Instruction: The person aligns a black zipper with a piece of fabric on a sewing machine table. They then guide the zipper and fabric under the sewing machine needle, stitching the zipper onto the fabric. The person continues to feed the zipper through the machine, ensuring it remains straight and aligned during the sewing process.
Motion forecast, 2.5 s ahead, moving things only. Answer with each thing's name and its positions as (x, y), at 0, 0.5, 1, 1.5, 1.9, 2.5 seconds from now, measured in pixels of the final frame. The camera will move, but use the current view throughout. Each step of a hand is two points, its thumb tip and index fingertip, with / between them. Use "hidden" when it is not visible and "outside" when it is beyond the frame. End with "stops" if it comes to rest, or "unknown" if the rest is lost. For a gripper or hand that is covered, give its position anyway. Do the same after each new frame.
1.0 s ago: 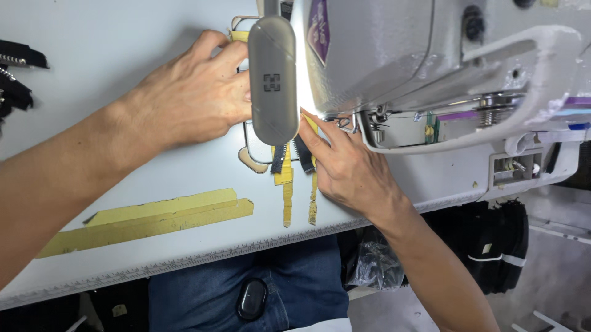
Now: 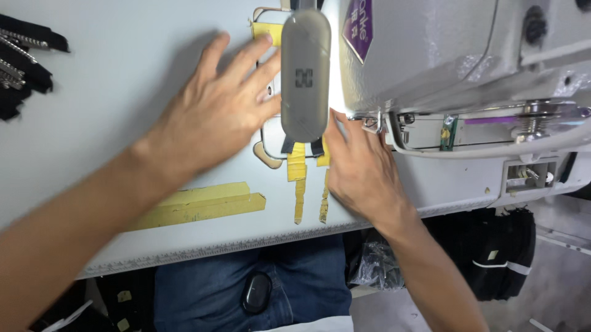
black zipper: (317, 146) (316, 120) (315, 126) (315, 132) stops
left hand: (265, 99)/(273, 98) (292, 126)/(310, 115) (305, 138)/(313, 117) stops
right hand: (342, 149)/(325, 114) (306, 155)/(314, 135) (303, 161)/(315, 141) (315, 166)/(314, 143) (328, 177)/(315, 166) (330, 178)/(318, 168)

